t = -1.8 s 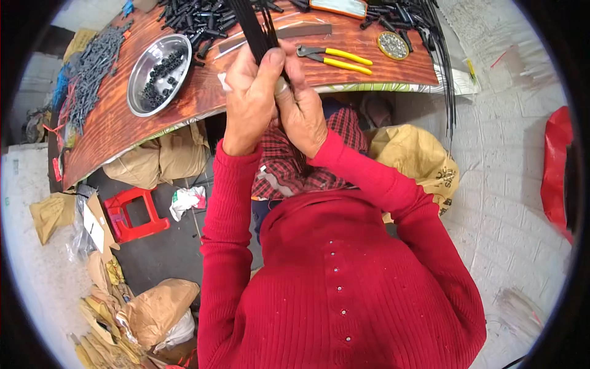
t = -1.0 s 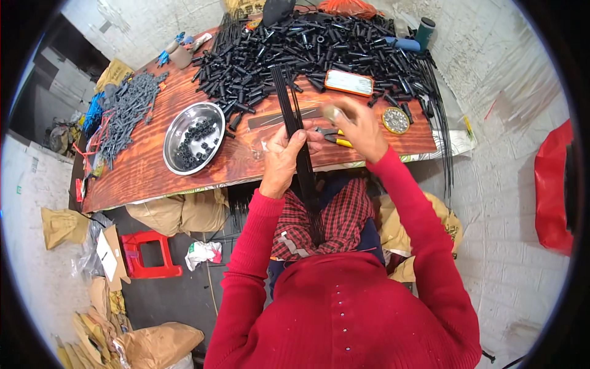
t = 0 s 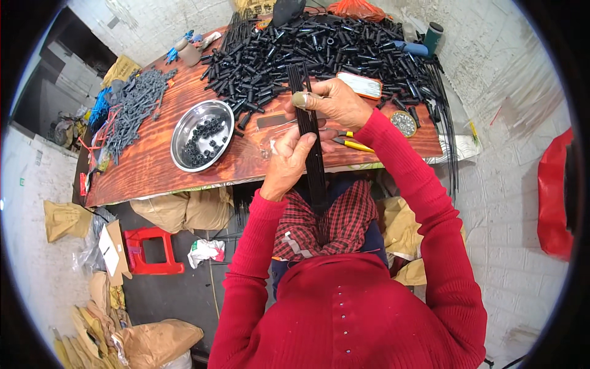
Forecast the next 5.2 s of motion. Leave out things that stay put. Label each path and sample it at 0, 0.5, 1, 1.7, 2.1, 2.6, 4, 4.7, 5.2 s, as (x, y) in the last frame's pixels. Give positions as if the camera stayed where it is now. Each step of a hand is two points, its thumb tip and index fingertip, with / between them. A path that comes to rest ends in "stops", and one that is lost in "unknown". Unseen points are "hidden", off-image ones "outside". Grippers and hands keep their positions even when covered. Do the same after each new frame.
bundle of black umbrella ribs: (313, 161) (311, 166) (312, 166) (310, 159) (317, 154) (321, 161) (339, 205) (339, 278) (341, 275)
left hand: (313, 133)/(323, 122) (309, 130)/(317, 124) (314, 132)/(319, 122) (314, 138)/(321, 130) (316, 135)/(330, 134) (325, 133)/(334, 139) (343, 160)/(352, 151) (349, 203)/(356, 195) (309, 182)/(313, 171)
right hand: (296, 96)/(290, 107) (310, 104)/(308, 103) (306, 104)/(308, 105) (292, 101)/(290, 105) (309, 103)/(305, 108) (308, 99)/(306, 104) (401, 268)/(368, 260) (338, 224)/(326, 222) (336, 214)/(326, 216)

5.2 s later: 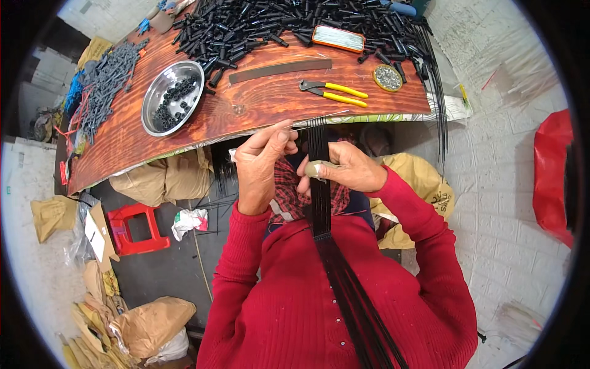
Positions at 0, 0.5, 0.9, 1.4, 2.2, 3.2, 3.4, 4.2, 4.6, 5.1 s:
left hand: (282, 133)/(287, 121) (283, 124)/(286, 116) (283, 122)/(285, 112) (285, 123)/(285, 113) (292, 127)/(292, 114) (286, 126)/(287, 113) (280, 122)/(281, 112) (277, 126)/(277, 114) (274, 127)/(271, 113) (260, 129)/(259, 115)
right hand: (314, 167)/(303, 170) (304, 163)/(295, 164) (305, 140)/(291, 133) (305, 141)/(291, 138) (305, 148)/(292, 137) (299, 143)/(288, 139) (295, 142)/(284, 140) stops

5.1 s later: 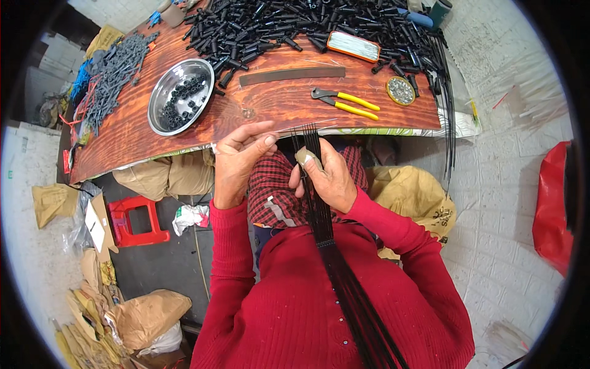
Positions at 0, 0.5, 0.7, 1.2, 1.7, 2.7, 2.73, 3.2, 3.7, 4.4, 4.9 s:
bundle of black umbrella ribs: (325, 244) (325, 243) (325, 242) (326, 243) (327, 242) (327, 226) (328, 225) (334, 209) (334, 206) (335, 211) (336, 210)
left hand: (272, 138)/(271, 122) (277, 135)/(279, 124) (280, 134)/(282, 123) (289, 140)/(288, 128) (287, 137)/(284, 131) (271, 84)/(268, 78) (266, 76)/(263, 69) (256, 48)/(260, 46) (261, 51)/(268, 39) (262, 55)/(262, 49) (259, 55)/(259, 50)
right hand: (304, 153)/(296, 146) (299, 154)/(295, 146) (299, 154)/(295, 146) (302, 155)/(294, 148) (301, 154)/(295, 151) (309, 139)/(308, 142) (309, 139)/(308, 142) (314, 131)/(311, 135) stops

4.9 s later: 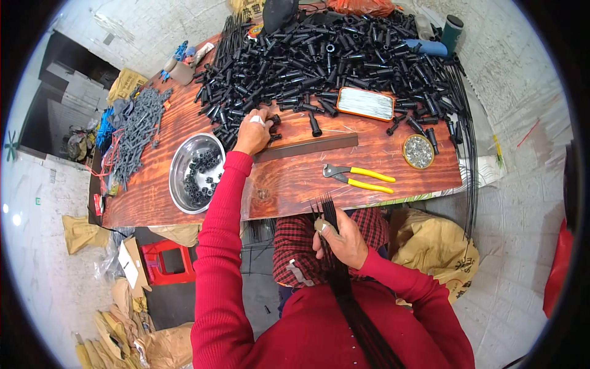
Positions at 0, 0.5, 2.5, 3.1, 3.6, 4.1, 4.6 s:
bundle of black umbrella ribs: (343, 294) (344, 295) (333, 321) stops
black plastic umbrella top notch: hidden (289, 132) (291, 220) (294, 224) (295, 218) stops
black plastic umbrella runner: (274, 122) hidden (279, 228) (282, 230) stops
left hand: (269, 121)/(269, 115) (292, 132)/(289, 118) (286, 223)/(291, 212) (287, 222)/(293, 219) (287, 220)/(296, 208) (286, 223)/(292, 217) (288, 220)/(295, 215)
right hand: (320, 222)/(319, 220) (321, 226)/(319, 223) (316, 256)/(314, 249) (313, 256)/(311, 248) (315, 253)/(314, 248) (313, 255)/(312, 249) (314, 254)/(306, 242)

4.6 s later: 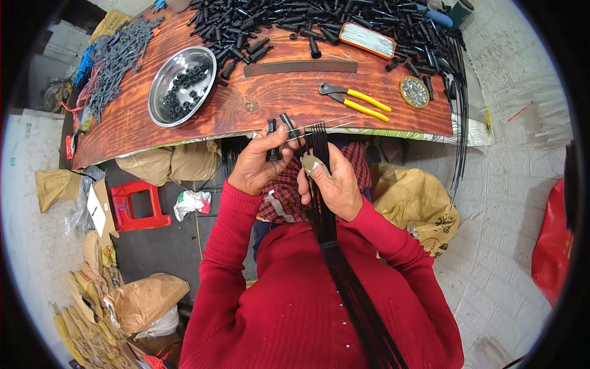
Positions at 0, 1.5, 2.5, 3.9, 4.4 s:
black plastic umbrella top notch: (289, 126) (283, 129) (278, 130) (271, 134) (272, 132)
black plastic umbrella runner: (272, 139) (255, 151) (250, 147) (243, 148) (243, 147)
left hand: (280, 127)/(288, 124) (285, 148)/(282, 125) (276, 146)/(278, 128) (268, 148)/(271, 129) (269, 147)/(271, 129)
right hand: (310, 159)/(299, 150) (301, 163)/(296, 157) (299, 156)/(283, 155) (301, 160)/(282, 168) (296, 159)/(299, 156)

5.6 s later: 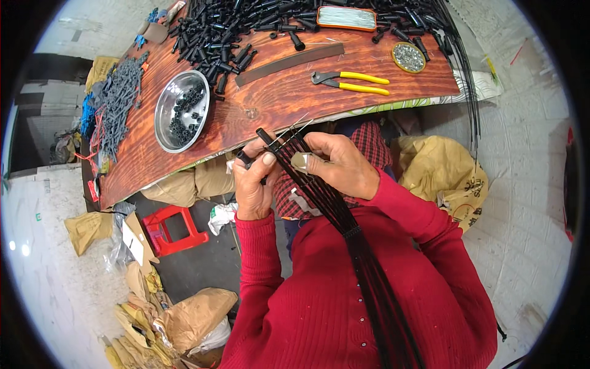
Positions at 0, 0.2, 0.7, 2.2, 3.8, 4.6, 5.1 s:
bundle of black umbrella ribs: (352, 232) (352, 233) (352, 233) (342, 238) stops
black plastic umbrella runner: (244, 159) (244, 161) (249, 156) (256, 149) (237, 121) (235, 122) (240, 127)
left hand: (267, 157)/(267, 137) (267, 160)/(266, 138) (273, 154)/(276, 134) (278, 147)/(275, 135) (221, 107)/(239, 87) (233, 128)/(236, 103) (240, 134)/(242, 108)
right hand: (297, 164)/(299, 162) (296, 165)/(293, 161) (299, 157)/(296, 155) (298, 148)/(282, 150) (288, 156)/(278, 160) stops

